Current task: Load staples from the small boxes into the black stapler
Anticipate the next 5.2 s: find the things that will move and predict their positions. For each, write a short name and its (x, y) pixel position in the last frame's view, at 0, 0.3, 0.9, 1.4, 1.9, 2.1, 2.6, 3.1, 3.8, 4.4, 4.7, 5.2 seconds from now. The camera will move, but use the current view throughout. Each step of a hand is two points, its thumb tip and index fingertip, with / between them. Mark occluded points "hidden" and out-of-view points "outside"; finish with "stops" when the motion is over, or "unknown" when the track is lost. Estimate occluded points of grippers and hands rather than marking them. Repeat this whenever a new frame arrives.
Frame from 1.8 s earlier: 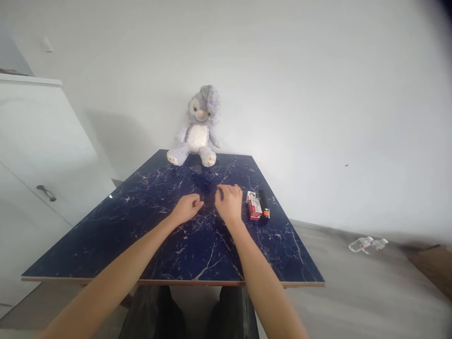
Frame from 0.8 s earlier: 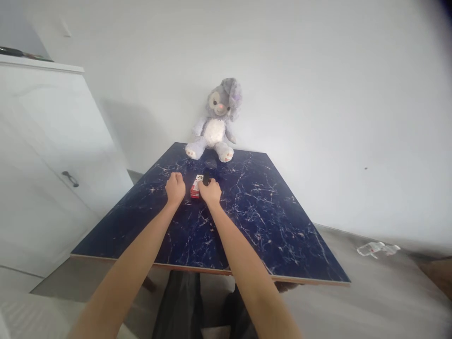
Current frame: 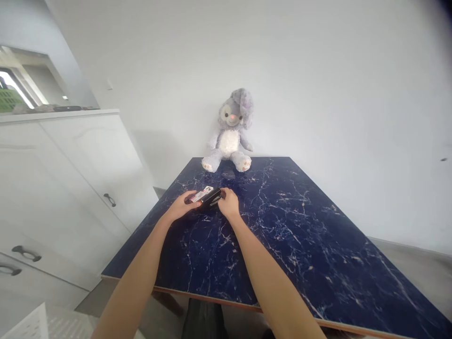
red and white staple box: (197, 197) (198, 196) (191, 191) (203, 193) (207, 196) (207, 195) (208, 196) (206, 200) (207, 200) (211, 196) (215, 202) (215, 200)
left hand: (198, 204)/(197, 191) (199, 203)/(198, 192) (187, 189)/(188, 186) (197, 195)/(200, 189) (202, 199)/(204, 192) (201, 198)/(203, 190) (204, 198)/(205, 191) (203, 200)/(206, 192) (203, 198)/(204, 191) (204, 198)/(202, 192) (211, 204)/(212, 194) (211, 206)/(213, 197)
right hand: (223, 200)/(220, 191) (229, 199)/(225, 190) (230, 193)/(227, 190) (232, 198)/(228, 194) (219, 198)/(216, 198) (215, 201)/(213, 196) (222, 195)/(220, 196) (214, 204)/(213, 205) (217, 200)/(216, 201) (215, 200)/(216, 203) (218, 199)/(217, 203) (219, 200)/(221, 204)

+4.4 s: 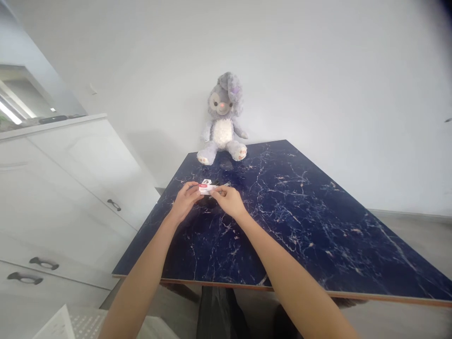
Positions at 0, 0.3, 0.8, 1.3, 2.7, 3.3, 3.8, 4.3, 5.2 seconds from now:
left hand: (200, 192)/(198, 186) (208, 197)/(208, 187) (208, 198)/(209, 190) (206, 196)/(208, 190) (207, 196)/(208, 190) (207, 196)/(205, 181) (202, 189)/(205, 182) (205, 190)/(206, 185) (204, 191)/(203, 182)

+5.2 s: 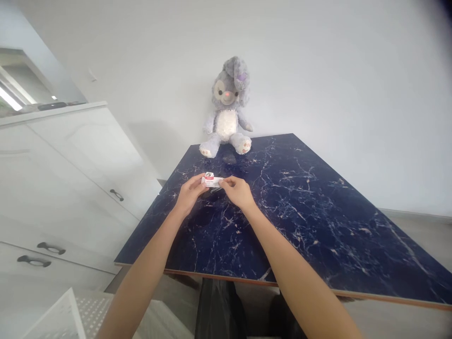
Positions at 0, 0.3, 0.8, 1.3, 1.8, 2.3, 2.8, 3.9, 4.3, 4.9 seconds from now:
red and white staple box: (211, 182) (217, 184) (217, 184) (218, 185) (221, 184) (223, 183) (223, 182) (219, 183) (215, 184) (213, 185)
left hand: (206, 185)/(206, 175) (207, 185)/(207, 182) (208, 186)/(209, 186) (210, 191)/(210, 194) (213, 192)/(214, 193) (213, 195)/(210, 198) (211, 192)/(210, 193) (207, 185)/(210, 179) (209, 186)/(211, 181) (206, 185)/(207, 181)
right hand: (222, 182)/(222, 185) (224, 181)/(225, 186) (223, 182)/(224, 185) (225, 180)/(225, 183) (227, 179)/(226, 183) (230, 178)/(230, 181) (232, 178)/(231, 182) (227, 179)/(226, 183) (225, 181)/(225, 184) (222, 184)/(223, 183)

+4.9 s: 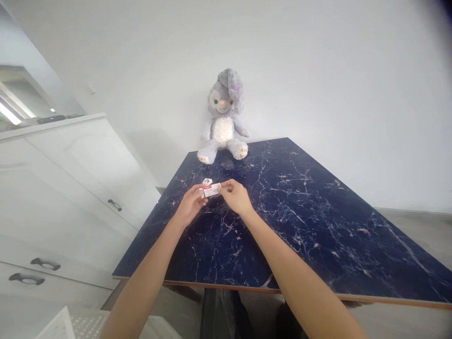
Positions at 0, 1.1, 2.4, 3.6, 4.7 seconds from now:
right hand: (220, 189)/(221, 189) (220, 187)/(221, 187) (221, 186)/(219, 191) (226, 181)/(225, 179) (222, 186)/(219, 187)

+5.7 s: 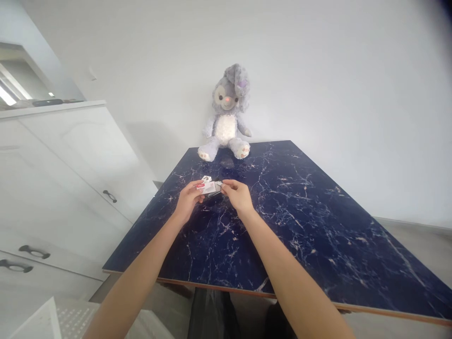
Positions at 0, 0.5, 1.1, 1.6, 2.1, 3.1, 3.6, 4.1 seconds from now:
red and white staple box: (207, 187) (205, 184) (206, 185) (206, 186) (206, 184) (208, 182) (213, 186) (188, 180)
left hand: (203, 190)/(203, 182) (202, 186)/(201, 178) (202, 186)/(204, 178) (200, 185)/(199, 176) (201, 185)/(200, 177) (206, 188)/(203, 182) (210, 193)/(206, 184) (187, 182)/(183, 180)
right hand: (222, 185)/(221, 183) (223, 182)/(221, 179) (220, 185)/(216, 185) (221, 186)/(218, 186) (222, 185)/(218, 184) (222, 184)/(217, 179) (222, 183)/(219, 180) (243, 186)/(241, 178)

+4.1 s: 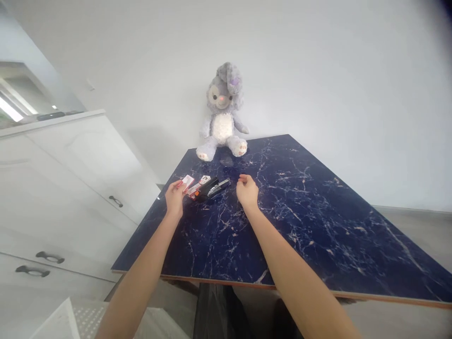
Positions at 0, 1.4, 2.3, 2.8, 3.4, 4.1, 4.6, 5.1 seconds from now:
black stapler with orange button: (212, 188) (213, 197) (247, 194) stops
red and white staple box: (186, 182) (172, 189) (191, 186) (216, 210) stops
red and white staple box: hidden hidden hidden (197, 194) (200, 191) (221, 191) (209, 203) (220, 197)
small white box with black print: (205, 180) (205, 180) (205, 180) (205, 180) (205, 180) (229, 185) stops
left hand: (185, 184)/(182, 182) (189, 187)/(191, 183) (187, 192)/(189, 185) (205, 197)/(208, 191) (204, 192)/(202, 183) (222, 193)/(226, 183) (217, 196)/(217, 184) (218, 184)/(219, 181)
right hand: (240, 183)/(239, 176) (228, 200)/(227, 190) (252, 201)/(252, 197) (253, 199)/(255, 195) stops

